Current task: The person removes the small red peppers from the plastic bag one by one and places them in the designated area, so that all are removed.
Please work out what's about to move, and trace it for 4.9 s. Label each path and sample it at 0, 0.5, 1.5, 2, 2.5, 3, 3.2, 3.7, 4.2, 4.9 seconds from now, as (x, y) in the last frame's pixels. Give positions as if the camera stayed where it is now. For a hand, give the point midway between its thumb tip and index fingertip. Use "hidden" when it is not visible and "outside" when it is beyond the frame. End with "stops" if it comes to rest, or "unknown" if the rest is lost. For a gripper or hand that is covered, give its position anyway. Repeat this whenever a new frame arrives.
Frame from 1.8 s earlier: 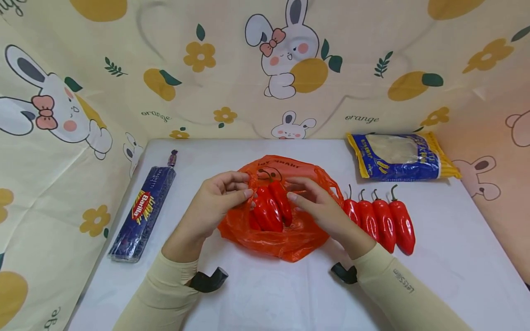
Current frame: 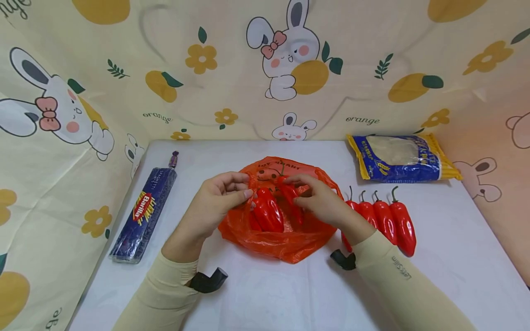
small red pepper: (291, 201) (300, 201) (349, 202) (394, 208) (424, 214) (421, 224) (421, 225) (425, 227) stops
right hand: (293, 191) (304, 192) (356, 194) (400, 196) (426, 202) (423, 211) (422, 208) (430, 210) (434, 214) (434, 211)

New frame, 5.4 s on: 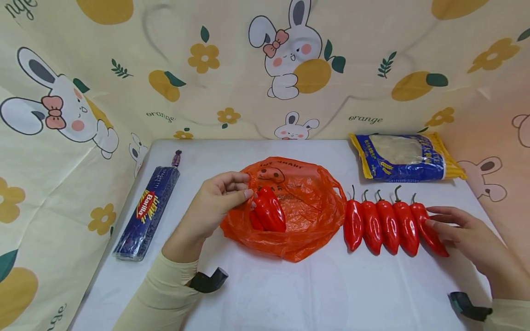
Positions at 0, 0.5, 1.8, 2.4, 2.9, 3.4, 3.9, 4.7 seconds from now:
small red pepper: (273, 209) (273, 209) (273, 209) (273, 209) (270, 204) (269, 201) (275, 197) (283, 194)
right hand: (434, 214) (441, 208) (345, 199) (308, 203) (282, 208) (267, 212) (274, 209) (287, 201)

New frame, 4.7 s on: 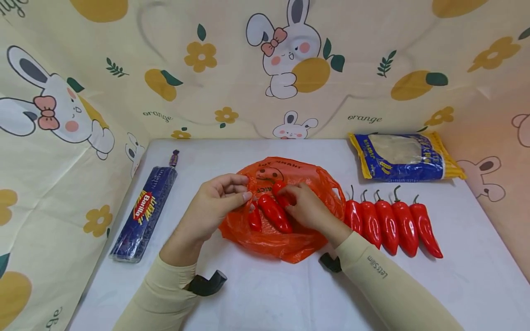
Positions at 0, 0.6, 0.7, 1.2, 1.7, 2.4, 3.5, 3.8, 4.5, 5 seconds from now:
small red pepper: (282, 195) (289, 201) (291, 202) (304, 200) (328, 196) (384, 203) (448, 227) (443, 230) stops
right hand: (286, 201) (292, 194) (294, 193) (307, 192) (335, 190) (388, 193) (451, 212) (448, 217) (457, 201) (431, 191)

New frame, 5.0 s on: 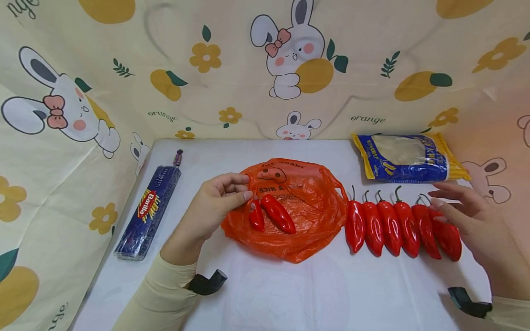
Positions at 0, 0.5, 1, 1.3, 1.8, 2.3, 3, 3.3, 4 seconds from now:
small red pepper: (278, 213) (278, 213) (278, 213) (278, 213) (274, 209) (274, 206) (290, 190) (303, 190) (357, 191)
right hand: (434, 192) (372, 200) (324, 199) (296, 201) (276, 208) (277, 210) (294, 190) (307, 188) (363, 184)

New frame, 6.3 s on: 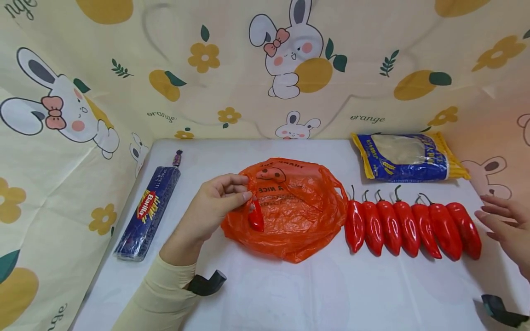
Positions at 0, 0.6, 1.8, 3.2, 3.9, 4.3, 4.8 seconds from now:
small red pepper: (256, 216) (256, 216) (256, 216) (258, 212) (265, 214) (265, 213) (273, 209)
right hand: (484, 199) (434, 193) (313, 206) (255, 209) (263, 204) (263, 205) (273, 198)

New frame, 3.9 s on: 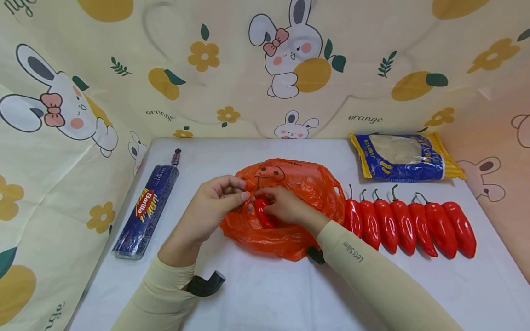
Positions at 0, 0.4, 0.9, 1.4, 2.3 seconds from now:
small red pepper: (263, 212) (264, 212) (272, 207) (284, 204) (327, 202)
right hand: (262, 203) (262, 204) (272, 197) (285, 191) (330, 190)

